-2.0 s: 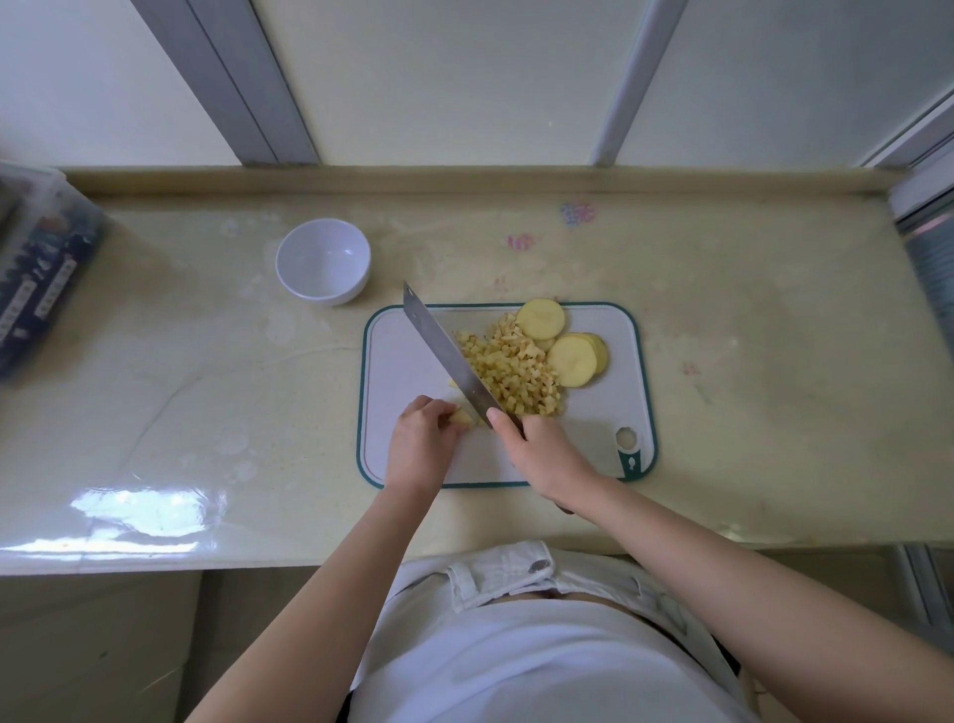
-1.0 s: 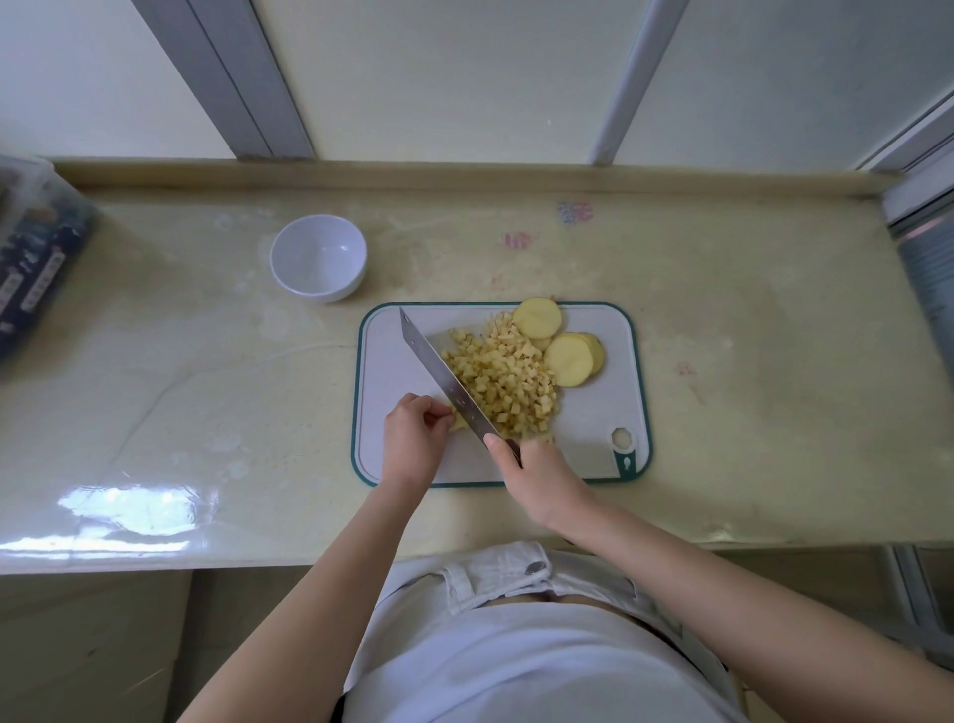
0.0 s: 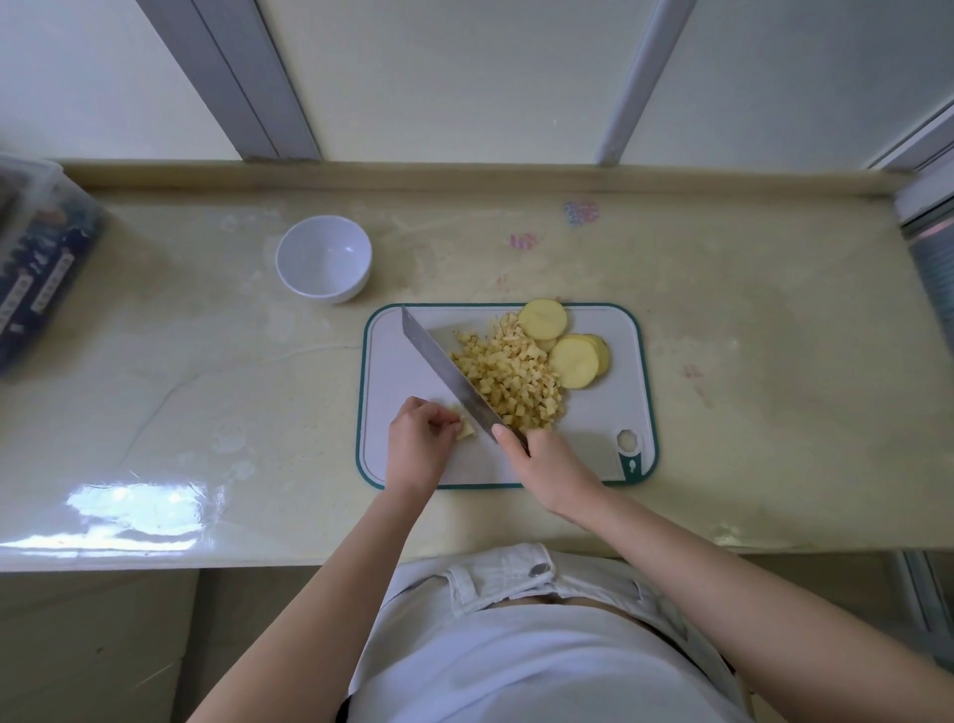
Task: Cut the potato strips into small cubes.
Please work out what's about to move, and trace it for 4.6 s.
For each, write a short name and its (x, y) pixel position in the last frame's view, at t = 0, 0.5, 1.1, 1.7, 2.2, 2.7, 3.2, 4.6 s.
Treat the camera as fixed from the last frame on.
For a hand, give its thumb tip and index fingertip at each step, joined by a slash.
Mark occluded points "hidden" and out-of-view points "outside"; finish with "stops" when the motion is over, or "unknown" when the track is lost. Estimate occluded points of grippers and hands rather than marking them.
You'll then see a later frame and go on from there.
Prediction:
kitchen knife with wooden handle: (453, 374) (457, 368) (443, 387) (439, 383) (445, 374) (439, 381) (438, 378) (617, 281)
left hand: (452, 424)/(455, 421) (462, 437)/(452, 428) (459, 434)/(453, 436) (459, 434)/(454, 434) (453, 433)/(451, 431) (455, 432)/(454, 432) (455, 432)/(454, 432) (548, 335)/(533, 305)
right hand: (493, 425)/(522, 470) (500, 427)/(532, 471) (488, 440)/(523, 486) (484, 438)/(513, 484) (492, 430)/(522, 473) (486, 438)/(518, 482) (482, 433)/(512, 477) (624, 353)/(622, 403)

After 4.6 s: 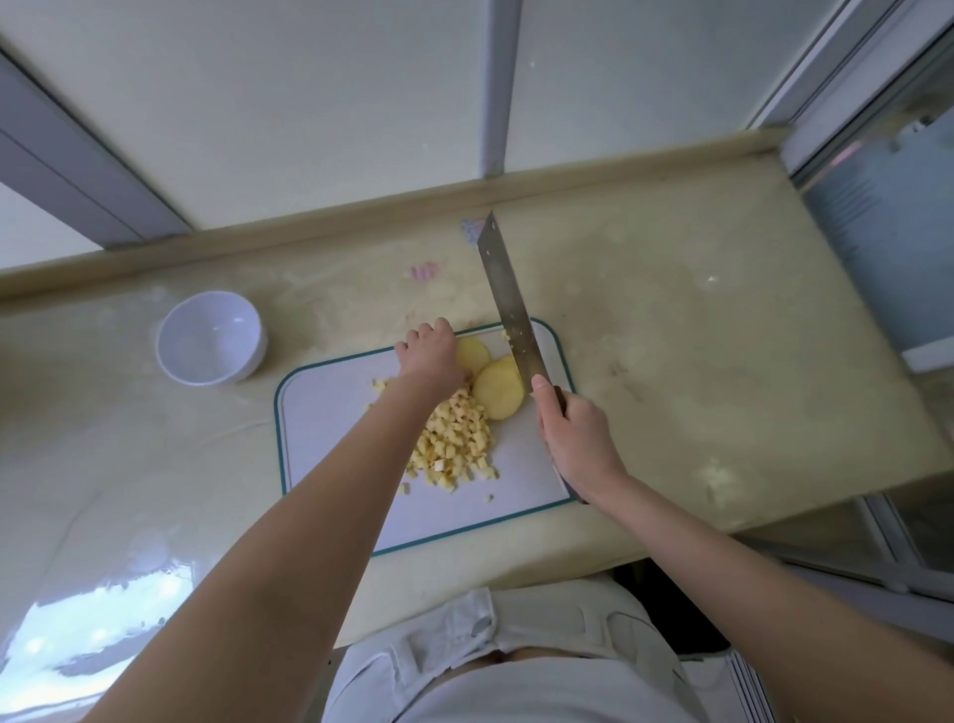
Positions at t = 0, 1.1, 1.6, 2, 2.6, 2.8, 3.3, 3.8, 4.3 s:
kitchen knife with wooden handle: (511, 306) (522, 303) (515, 295) (485, 308) (359, 436) (360, 468) (404, 420) (410, 400) (418, 388)
stack of round potato slices: (498, 389) (512, 390) (487, 385) (436, 399) (285, 422) (287, 425) (353, 444) (381, 461) (385, 461)
pile of diced potato: (447, 437) (447, 437) (447, 437) (447, 437) (447, 437) (422, 432) (451, 412) stops
left hand: (467, 365)/(446, 336) (512, 396)/(498, 374) (486, 390)/(479, 367) (433, 403)/(437, 375) (294, 422)/(271, 422) (295, 423)/(275, 424) (353, 461)/(344, 446) (384, 490)/(381, 414) (399, 492)/(390, 415)
right hand: (534, 378)/(544, 428) (544, 383)/(557, 435) (536, 382)/(545, 437) (511, 393)/(524, 447) (407, 482)/(436, 524) (401, 501)/(436, 542) (444, 468)/(468, 521) (451, 456)/(475, 505) (458, 449)/(483, 499)

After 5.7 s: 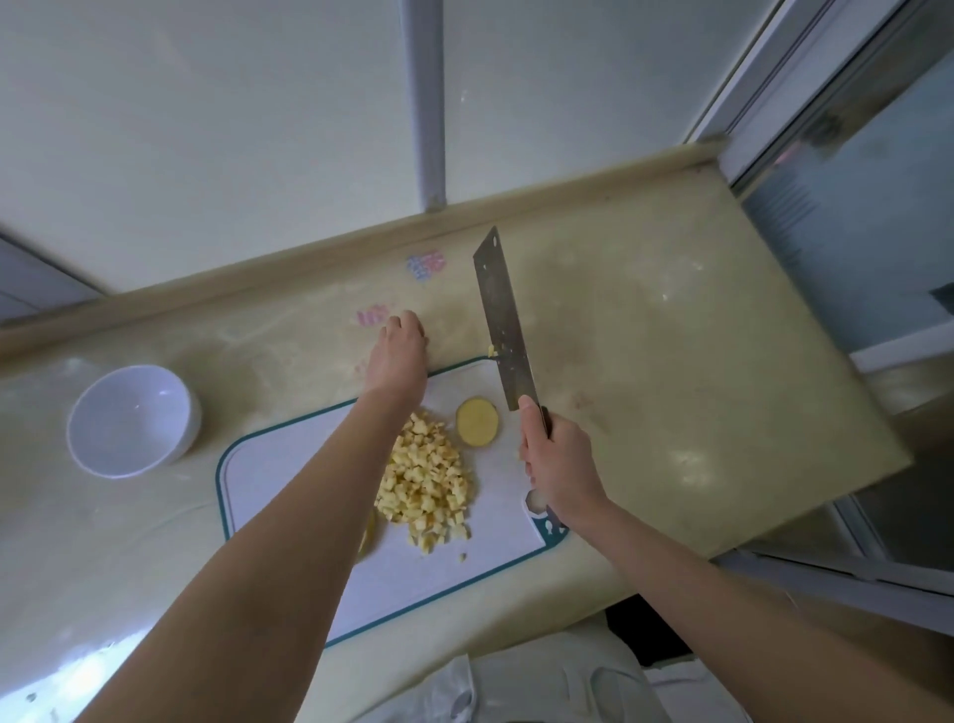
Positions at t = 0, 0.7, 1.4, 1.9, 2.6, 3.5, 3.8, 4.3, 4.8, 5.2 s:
kitchen knife with wooden handle: (505, 321) (524, 322) (448, 374) (407, 401) (399, 415) (375, 436) (377, 436) (359, 471) (339, 511) (339, 511)
stack of round potato slices: (364, 535) (364, 535) (364, 535) (346, 548) (350, 536) (339, 539) (347, 532) (332, 546) (333, 534) (333, 531)
small round potato slice: (477, 422) (487, 412) (338, 492) (347, 535) (353, 519) (338, 522) (350, 517) (340, 536) (339, 527) (343, 521)
left hand: (421, 339)/(420, 336) (497, 423)/(482, 376) (342, 494)/(330, 469) (375, 551)/(336, 510) (367, 544)/(336, 496) (371, 534)/(305, 500) (363, 535)/(328, 495) (359, 555)/(296, 490) (339, 536)/(300, 501) (347, 528)/(304, 501)
right hand: (521, 398)/(532, 451) (537, 402)/(548, 455) (476, 455)/(499, 511) (446, 481)/(473, 533) (440, 497)/(468, 550) (424, 516)/(451, 569) (425, 517)/(455, 568) (408, 536)/(445, 581) (396, 558)/(441, 598) (396, 556)/(441, 600)

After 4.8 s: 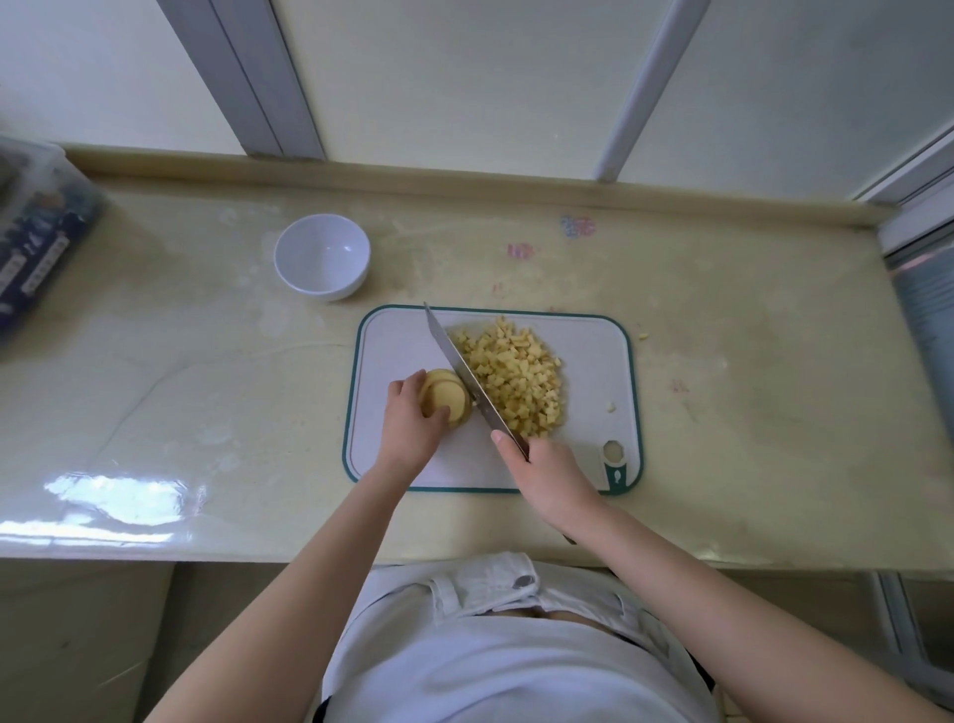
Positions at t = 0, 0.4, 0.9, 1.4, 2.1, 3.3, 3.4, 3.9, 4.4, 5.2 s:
kitchen knife with wooden handle: (465, 374) (466, 374) (465, 359) (460, 359) (450, 353) (463, 338) (464, 338) (461, 365) (462, 368) (463, 375)
left hand: (442, 406)/(418, 370) (452, 403)/(421, 370) (446, 386)/(426, 380) (447, 390)/(427, 387) (449, 389)/(431, 389) (448, 389)/(430, 385) (448, 389)/(430, 384) stops
right hand: (494, 432)/(523, 476) (495, 430)/(523, 476) (502, 410)/(522, 466) (492, 407)/(516, 466) (482, 403)/(508, 456) (498, 392)/(519, 444) (502, 393)/(527, 445) (499, 411)/(526, 467) stops

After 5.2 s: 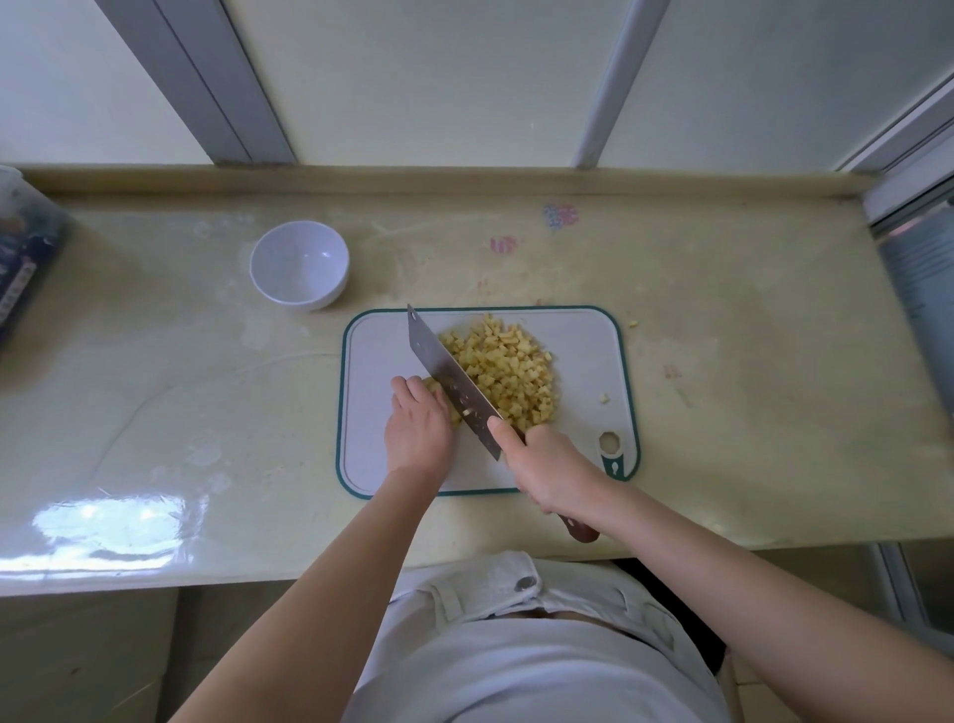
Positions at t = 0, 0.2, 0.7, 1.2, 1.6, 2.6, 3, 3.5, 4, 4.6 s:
kitchen knife with wooden handle: (452, 380) (451, 382) (436, 369) (437, 366) (444, 347) (436, 369) (429, 360) (445, 382) (435, 372) (426, 369)
right hand: (489, 416)/(517, 469) (491, 419)/(515, 474) (473, 419)/(497, 474) (479, 415)/(503, 465) (484, 404)/(517, 443) (477, 414)/(504, 474) (466, 396)/(497, 447) (484, 421)/(517, 476) (475, 417)/(499, 474) (467, 422)/(493, 476)

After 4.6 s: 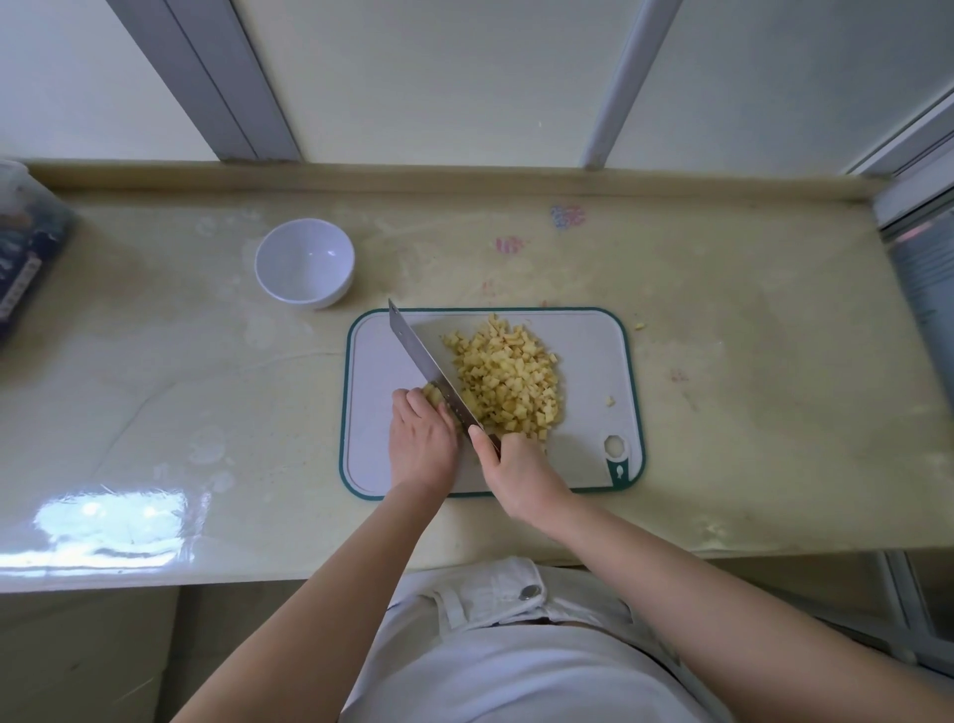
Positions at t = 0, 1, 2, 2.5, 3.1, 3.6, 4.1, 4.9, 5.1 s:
kitchen knife with wooden handle: (431, 370) (446, 353) (437, 370) (428, 366) (426, 365) (428, 363) (435, 361) (434, 373) (426, 368)
right hand: (471, 424)/(497, 478) (489, 409)/(519, 454) (479, 411)/(508, 469) (470, 408)/(497, 463) (470, 415)/(495, 466) (468, 410)/(494, 458) (481, 412)/(514, 458) (478, 416)/(507, 475) (468, 407)/(496, 465)

